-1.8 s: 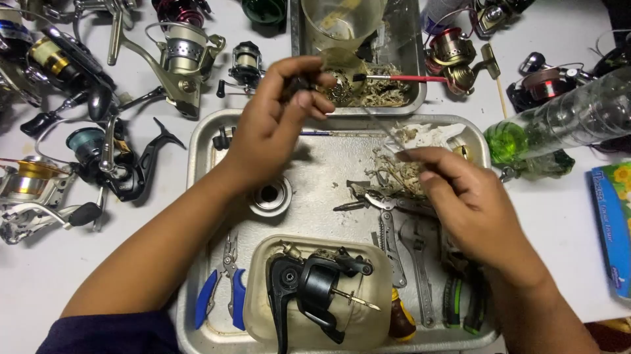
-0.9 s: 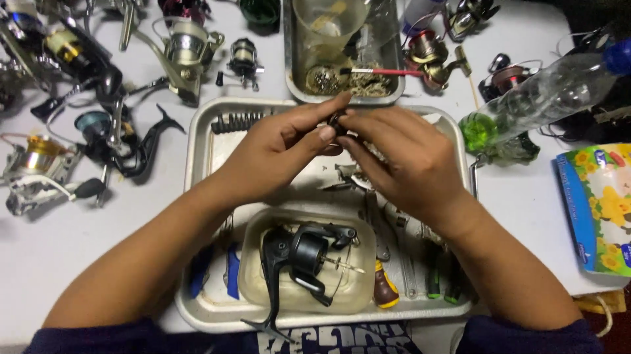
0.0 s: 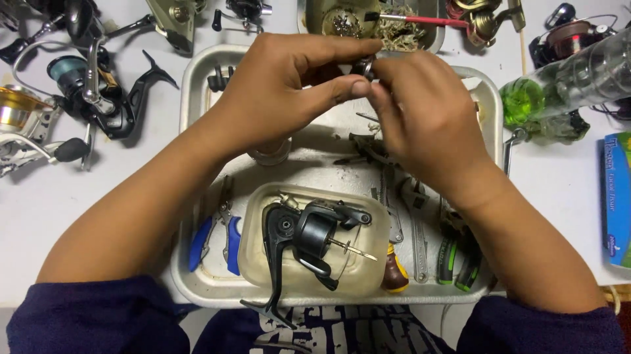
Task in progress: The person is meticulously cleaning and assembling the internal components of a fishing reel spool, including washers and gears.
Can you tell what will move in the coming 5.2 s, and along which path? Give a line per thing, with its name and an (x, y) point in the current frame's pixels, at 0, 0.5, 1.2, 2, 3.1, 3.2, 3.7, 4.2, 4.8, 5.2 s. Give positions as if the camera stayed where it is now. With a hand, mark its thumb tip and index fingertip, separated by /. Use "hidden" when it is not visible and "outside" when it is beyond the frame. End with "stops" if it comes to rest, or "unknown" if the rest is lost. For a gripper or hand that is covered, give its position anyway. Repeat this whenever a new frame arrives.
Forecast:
small black drag knob: (365, 69) (359, 77) (355, 75) (348, 90) (356, 88) (349, 92) (324, 108) stops
silver spool with yellow line: (269, 152) (269, 152) (269, 152) (269, 152) (269, 152) (269, 152) (269, 152) (264, 145) (349, 57) (395, 32)
left hand: (365, 88)/(375, 47) (363, 99)/(373, 55) (358, 90)/(367, 67) (345, 82)/(370, 80) (355, 97)/(371, 69) (353, 86)/(364, 74) (230, 95)/(218, 19) (191, 100)/(190, 46) outside (365, 94)/outside
right hand: (370, 83)/(378, 72) (365, 87)/(371, 74) (359, 93)/(364, 85) (355, 99)/(355, 81) (368, 83)/(371, 77) (367, 79)/(369, 71) (335, 113)/(328, 103) (278, 174)/(242, 105) (351, 98)/(374, 4) (450, 9)/(392, 21)

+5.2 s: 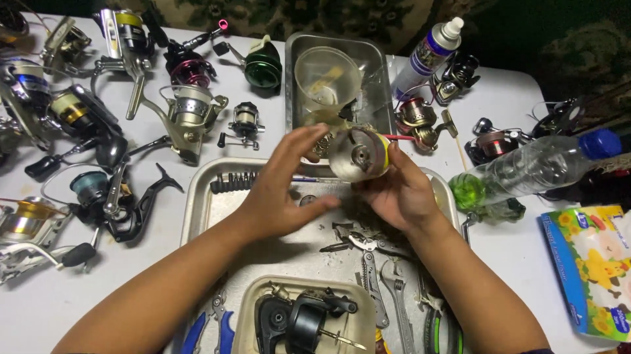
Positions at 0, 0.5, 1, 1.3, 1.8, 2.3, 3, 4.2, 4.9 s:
silver spool with yellow line: (359, 154) (345, 186) (346, 192) (347, 187) (310, 161) (327, 202) (323, 207) (306, 177) (300, 167)
dirty grey tissue wad: hidden hidden hidden hidden hidden hidden hidden (388, 221) (372, 222)
left hand: (340, 209)/(327, 128) (345, 217)/(339, 158) (349, 222)/(343, 166) (345, 212)/(341, 162) (303, 151)/(314, 134) (325, 180)/(338, 159) (341, 243)/(348, 172) (317, 183)/(316, 151) (305, 166)/(303, 138)
right hand: (396, 142)/(356, 146) (358, 164)/(329, 185) (356, 169)/(333, 199) (358, 164)/(334, 202) (375, 165)/(359, 168) (341, 222)/(332, 168) (347, 189)/(322, 204) (462, 190)/(457, 185) (376, 232)/(377, 231)

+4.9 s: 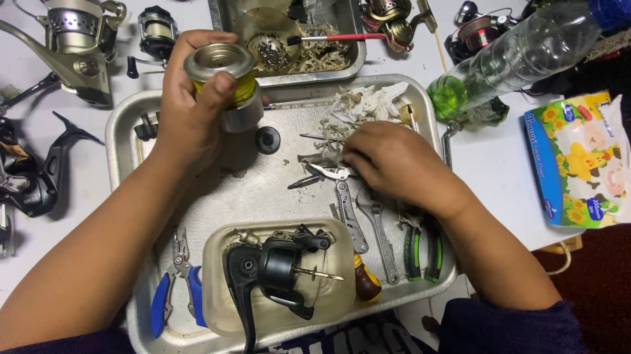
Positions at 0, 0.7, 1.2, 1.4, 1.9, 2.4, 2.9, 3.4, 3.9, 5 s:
silver spool with yellow line: (227, 84) (271, 129) (273, 132) (277, 136) (284, 135) (277, 138) (283, 136) (280, 160) (281, 134) (278, 136)
dirty grey tissue wad: (340, 148) (347, 128) (283, 137) (288, 137) (294, 138) (293, 144) (297, 141) (294, 177) (303, 138) (308, 158)
left hand: (231, 81)/(229, 44) (297, 174)/(293, 102) (299, 174)/(297, 103) (301, 176)/(300, 107) (305, 162)/(298, 100) (303, 172)/(302, 110) (292, 149)/(293, 97) (300, 200)/(312, 146) (302, 149)/(297, 92) (291, 147)/(289, 92)
right hand: (346, 158)/(348, 156) (361, 119)/(357, 110) (292, 147)/(284, 120) (301, 134)/(293, 121) (297, 131)/(294, 122) (294, 127)/(291, 129) (299, 129)/(293, 125) (295, 157)/(293, 161) (291, 125)/(297, 127) (293, 123)/(291, 120)

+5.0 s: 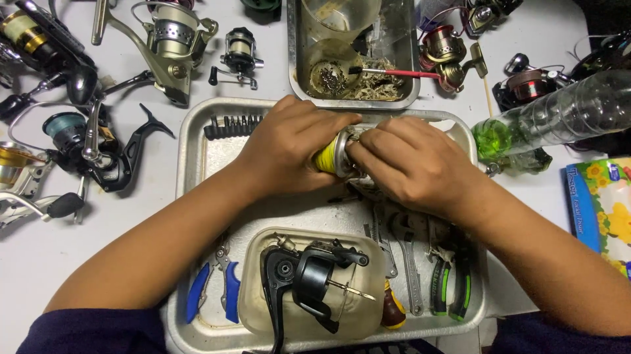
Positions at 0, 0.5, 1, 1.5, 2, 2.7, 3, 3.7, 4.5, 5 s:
silver spool with yellow line: (334, 154) (342, 158) (334, 143) (334, 144) (337, 148) (340, 164) (343, 158) (313, 107) (309, 105) (320, 114)
dirty grey tissue wad: (361, 179) (355, 161) (377, 150) (397, 146) (410, 138) (401, 150) (396, 155) stops
crumpled white tissue: (442, 125) (442, 125) (442, 125) (442, 125) (442, 125) (442, 125) (442, 125) (442, 125) (412, 135) (456, 131)
left hand: (343, 166)/(354, 118) (346, 121)/(362, 108) (355, 176)/(356, 105) (356, 183)/(357, 112) (350, 187)/(360, 122) (355, 201)/(366, 138) (351, 200)/(367, 135) (342, 137)/(332, 86) (324, 122)/(324, 78) (340, 146)/(339, 88)
right hand: (357, 146)/(355, 143) (355, 149)/(355, 159) (390, 147)/(382, 137) (408, 134)/(397, 128) (428, 129)/(426, 118) (359, 167)/(359, 157) (422, 137)/(416, 147) (458, 151)/(455, 129) (419, 145)/(429, 126) (484, 131)/(481, 107)

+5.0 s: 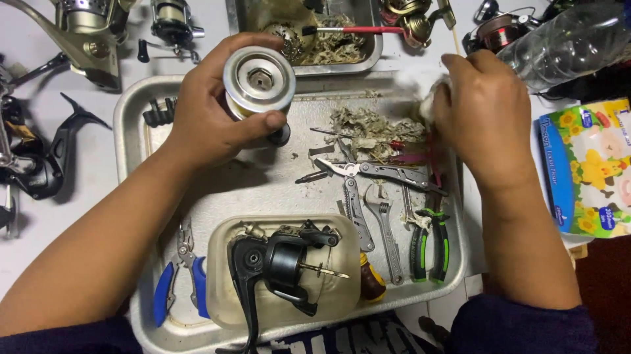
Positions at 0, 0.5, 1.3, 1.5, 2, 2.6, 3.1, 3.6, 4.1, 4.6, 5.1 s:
silver spool with yellow line: (258, 84) (248, 66) (260, 75) (260, 74) (246, 64) (239, 59) (230, 50) (190, 32) (177, 26) (182, 29) (189, 34)
crumpled white tissue: (422, 90) (394, 100) (397, 98) (397, 98) (397, 98) (396, 99) (390, 108) (348, 178) (358, 176) (396, 232) (396, 232)
left hand: (285, 119)/(278, 50) (274, 99)/(260, 24) (286, 115)/(271, 37) (286, 115)/(269, 36) (276, 105)/(252, 22) (271, 100)/(244, 14) (268, 90)/(232, 6) (231, 61)/outside (221, 54)/outside (223, 54)/outside (233, 59)/outside
right hand: (451, 87)/(447, 60) (439, 128)/(422, 90) (407, 162)/(411, 160) (415, 166)/(413, 157) (422, 172)/(424, 170) (416, 116)/(427, 84) (427, 101)/(422, 97) (393, 162)/(392, 155) (381, 181)/(383, 172) (422, 197)/(424, 176) (389, 183)/(396, 177)

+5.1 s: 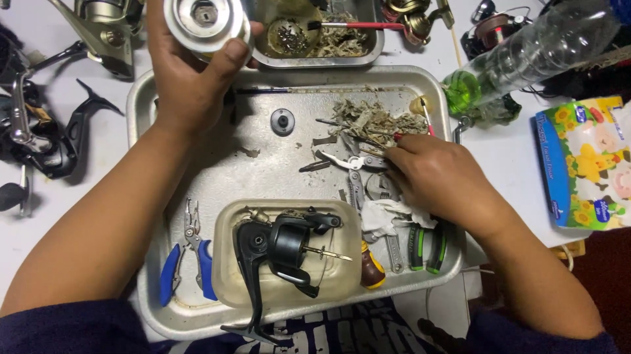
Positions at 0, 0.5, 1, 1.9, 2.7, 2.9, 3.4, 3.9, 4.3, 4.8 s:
small black drag knob: (283, 122) (283, 122) (280, 123) (357, 230) (335, 258) stops
silver spool with yellow line: (207, 18) (195, 5) (170, 48) (179, 77) (228, 55) (265, 73) (247, 78) (236, 69) (239, 76) (250, 90)
thin metal pick tool: hidden hidden hidden hidden hidden hidden (406, 121) (387, 88) (371, 58) (300, 94)
silver multi-tool pliers: (355, 163) (373, 188) stops
left hand: (246, 43)/outside (236, 36)/outside (209, 77)/(163, 3) (208, 79)/(168, 49) (266, 94)/(232, 13) (292, 111)/(276, 36) (274, 110)/(260, 41) (266, 100)/(244, 35) (268, 109)/(248, 39) (274, 122)/(265, 56)
right hand: (391, 171)/(398, 165) (409, 192)/(406, 179) (297, 141)/(270, 111) (354, 252)/(347, 215) (409, 156)/(413, 148) (413, 160)/(407, 147) (453, 138)/(442, 133) (412, 90)/(399, 59) (409, 88)/(385, 60) (336, 97)/(319, 84)

